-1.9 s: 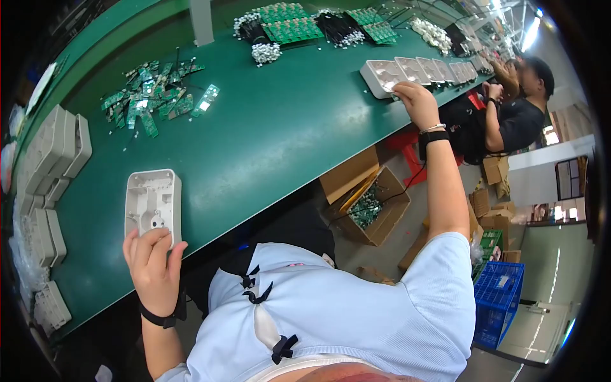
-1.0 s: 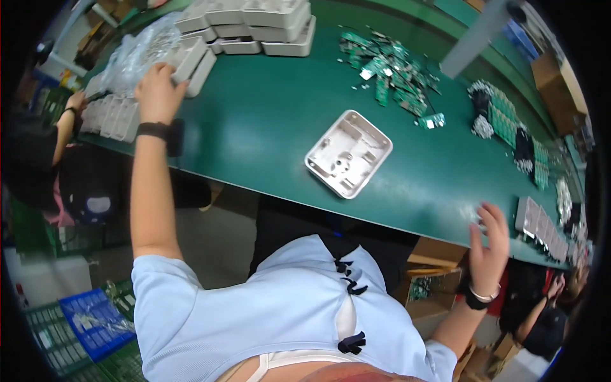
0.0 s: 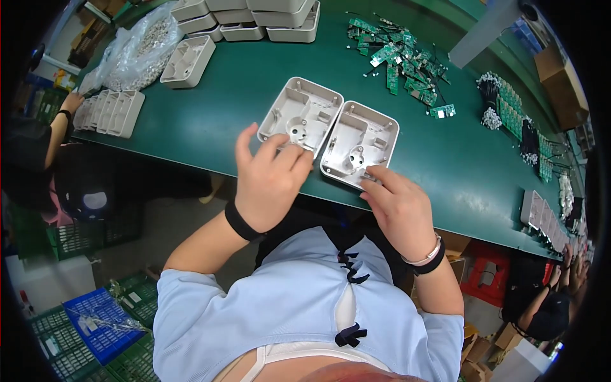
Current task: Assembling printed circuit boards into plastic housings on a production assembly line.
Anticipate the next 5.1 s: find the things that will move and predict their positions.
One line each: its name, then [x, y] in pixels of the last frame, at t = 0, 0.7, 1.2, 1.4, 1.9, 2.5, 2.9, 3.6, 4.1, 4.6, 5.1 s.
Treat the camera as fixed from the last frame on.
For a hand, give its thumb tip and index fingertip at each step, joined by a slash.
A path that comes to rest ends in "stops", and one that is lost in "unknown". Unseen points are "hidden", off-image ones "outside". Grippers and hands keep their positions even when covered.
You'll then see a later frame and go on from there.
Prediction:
white plastic housing: [360, 145] [367, 138] [393, 154] [411, 162] [424, 179] [424, 178] [434, 190] [434, 187] [443, 192] [443, 193] [438, 188]
white plastic housing: [301, 117] [384, 150] stops
white plastic housing: [188, 61] [191, 62] [280, 122] [306, 130] [325, 131] stops
green circuit board with wire: hidden hidden hidden hidden hidden hidden hidden [507, 195] [479, 211] [478, 220] [466, 209]
green circuit board with wire: hidden hidden hidden hidden hidden [478, 121] [481, 173] stops
left hand: [303, 164]/[305, 156] [191, 84]/[189, 75] [270, 164]/[277, 155] [295, 178]/[305, 166] [338, 198]/[349, 183] [394, 206]/[408, 201] [404, 203]/[415, 199] [413, 227]/[431, 168] [417, 228]/[451, 170] [424, 226]/[453, 173] [417, 228]/[442, 170]
right hand: [367, 200]/[368, 185] [343, 182]/[325, 153] [370, 199]/[355, 172] [389, 208]/[377, 182] [460, 134]/[461, 121] [473, 91]/[471, 97] [503, 115]/[499, 119] [495, 199]/[492, 190] [449, 210]/[452, 204] [444, 208]/[451, 205] [436, 206]/[440, 205]

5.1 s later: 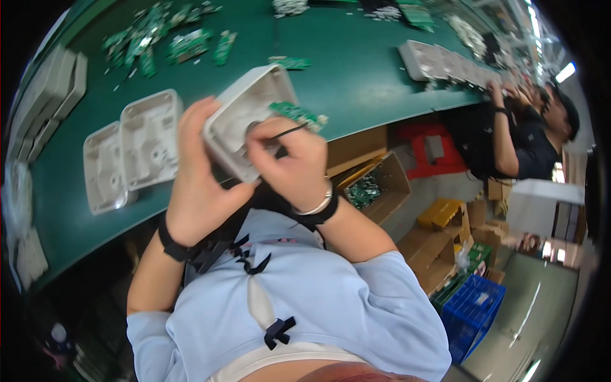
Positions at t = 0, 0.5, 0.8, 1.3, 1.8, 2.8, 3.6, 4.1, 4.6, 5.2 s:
white plastic housing: [250, 119] [251, 118] [256, 122] [255, 120] [256, 120] [291, 116] [390, 64] stops
white plastic housing: [153, 138] [153, 138] [153, 138] [153, 138] [153, 138] [153, 138] [157, 137] [190, 130] [195, 126] [197, 123]
green circuit board with wire: [297, 116] [296, 110] [287, 102] [286, 129] [285, 159] [318, 163] hidden hidden [378, 85] [378, 85]
green circuit board with wire: [290, 63] [290, 63] [290, 63] [290, 63] [290, 63] [290, 63] [290, 63] [296, 64] [276, 65] [236, 96]
left hand: [248, 178]/[217, 104] [246, 174]/[216, 100] [250, 176]/[221, 98] [254, 174]/[217, 93] [256, 177]/[216, 101] [253, 189]/[218, 109] [189, 177]/[181, 163] [196, 187]/[176, 153] [201, 183]/[153, 120] [201, 175]/[154, 109]
right hand: [253, 140]/[255, 136] [262, 143]/[263, 138] [290, 130]/[304, 100] [294, 138]/[295, 130] [288, 167]/[293, 162] [329, 146]/[317, 143] [397, 80]/[391, 63] [300, 34]/[292, 32] [311, 69]/[305, 69] [224, 135]/[220, 126]

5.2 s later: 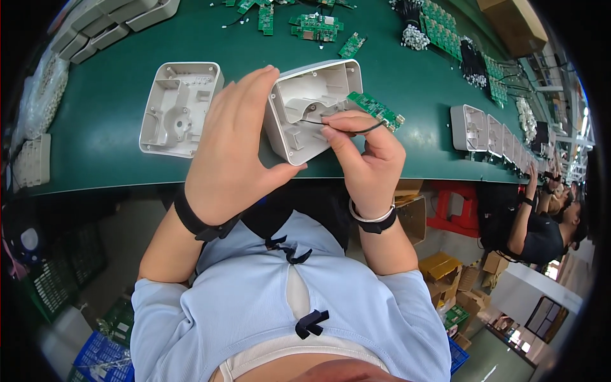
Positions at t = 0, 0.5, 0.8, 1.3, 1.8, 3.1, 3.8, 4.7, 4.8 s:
white plastic housing: [313, 111] [314, 111] [317, 113] [318, 113] [316, 109] [424, 115] [440, 118] stops
white plastic housing: [180, 109] [180, 109] [180, 109] [180, 109] [180, 109] [178, 110] [234, 115] [228, 112] [228, 114]
green circuit board with wire: [376, 111] [350, 107] [349, 94] [348, 115] [334, 160] [427, 151] hidden hidden hidden
green circuit board with wire: [351, 46] [351, 46] [351, 46] [351, 46] [351, 46] [351, 46] [351, 46] [365, 67] [366, 69]
left hand: [288, 161]/[280, 74] [295, 161]/[288, 76] [291, 159]/[283, 73] [296, 159]/[285, 67] [295, 157]/[274, 68] [193, 155]/[153, 104] [228, 162]/[189, 84] [216, 166]/[181, 94] [217, 167]/[180, 96]
right hand: [328, 133]/[331, 124] [317, 135]/[316, 129] [340, 131]/[345, 126] [352, 137]/[354, 126] [333, 173]/[339, 164] [430, 152]/[429, 145] [437, 120]/[437, 99] [388, 47]/[384, 43] [372, 59]/[369, 51]

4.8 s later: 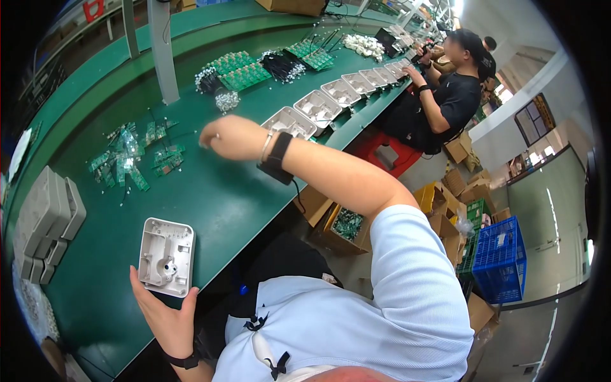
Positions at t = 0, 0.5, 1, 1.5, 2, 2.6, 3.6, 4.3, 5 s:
green circuit board with wire: [213, 158] [223, 161] [210, 159] [213, 182] [189, 225] [174, 240] [164, 245] [162, 240] [165, 262]
left hand: [189, 293]/[131, 267] [186, 295]/[129, 270] [184, 293]/[128, 271] [197, 283]/[135, 262] [203, 286]/[137, 259] [205, 285]/[141, 263] [192, 287]/[131, 266] [186, 289]/[127, 264] [189, 293]/[128, 264]
right hand: [213, 146]/[208, 142] [216, 168]/[206, 173] [221, 155]/[213, 160] [213, 210]/[206, 200] [199, 254]/[193, 253] [190, 264]/[185, 263] [180, 278]/[176, 275] [174, 267]/[163, 258] [173, 264]/[161, 253]

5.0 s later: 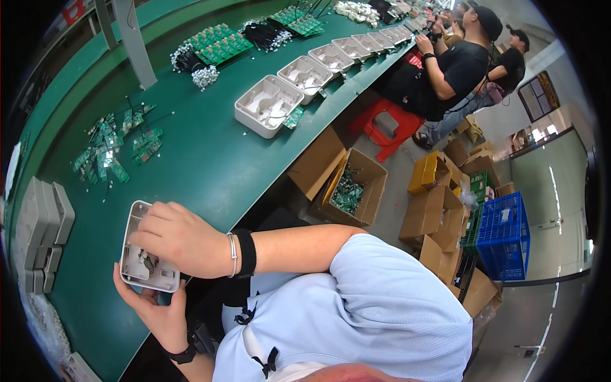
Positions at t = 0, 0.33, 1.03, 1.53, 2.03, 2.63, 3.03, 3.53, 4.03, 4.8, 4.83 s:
white plastic housing: [150, 248] [149, 251] [157, 243] [154, 245] [151, 243] [153, 244] [154, 243] [166, 235] [197, 192] stops
green circuit board with wire: [146, 258] [146, 253] [174, 248] [176, 261] [178, 264] [182, 253] [183, 265] [194, 259] [222, 217] [223, 222] [223, 223]
left hand: [178, 285]/[115, 262] [182, 280]/[118, 261] [184, 278]/[122, 261] [182, 282]/[116, 259] [179, 281]/[113, 256] [178, 283]/[116, 255] [179, 277]/[120, 253] [188, 274]/[126, 245] [208, 239]/[157, 192] stops
right hand: [156, 258]/[143, 248] [167, 252]/[152, 245] [180, 257]/[161, 245] [187, 266]/[178, 262] [191, 263]/[190, 264] [178, 273]/[179, 264] [179, 262]/[172, 256] [191, 256]/[188, 253] [222, 214]/[216, 210] [225, 217]/[216, 213] [226, 217]/[216, 213]

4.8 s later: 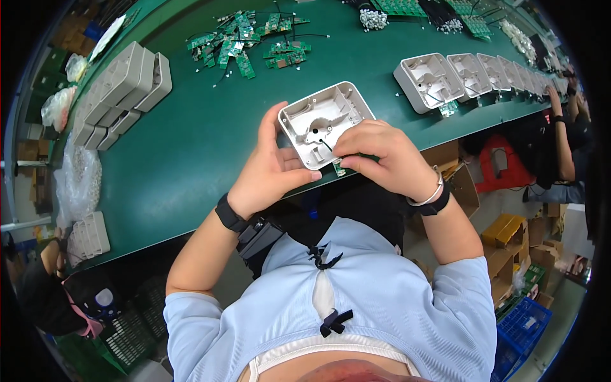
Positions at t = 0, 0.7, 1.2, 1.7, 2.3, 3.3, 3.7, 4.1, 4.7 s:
white plastic housing: [325, 125] [327, 128] [329, 126] [375, 98] stops
white plastic housing: hidden hidden hidden hidden [103, 88] [246, 174] [255, 168] [257, 158] [260, 159]
green circuit board with wire: [341, 167] [340, 173] [345, 172] [391, 136] stops
green circuit board with wire: hidden hidden hidden hidden hidden [295, 18] [353, 59] [310, 130] [285, 150]
left hand: [316, 173]/[285, 101] [318, 178]/[288, 103] [322, 178]/[290, 101] [186, 98]/[157, 77] [141, 85]/[111, 90] [258, 224]/[227, 201] [259, 217]/[233, 189] [265, 203]/[215, 158] [276, 206]/[223, 164]
right hand: [347, 164]/[340, 154] [347, 172]/[338, 161] [348, 165]/[347, 162] [397, 132]/[394, 126] [421, 149]/[414, 125] [317, 14]/[322, 18] [333, 88]/[325, 79] [279, 170]/[277, 162] [277, 178]/[273, 173]

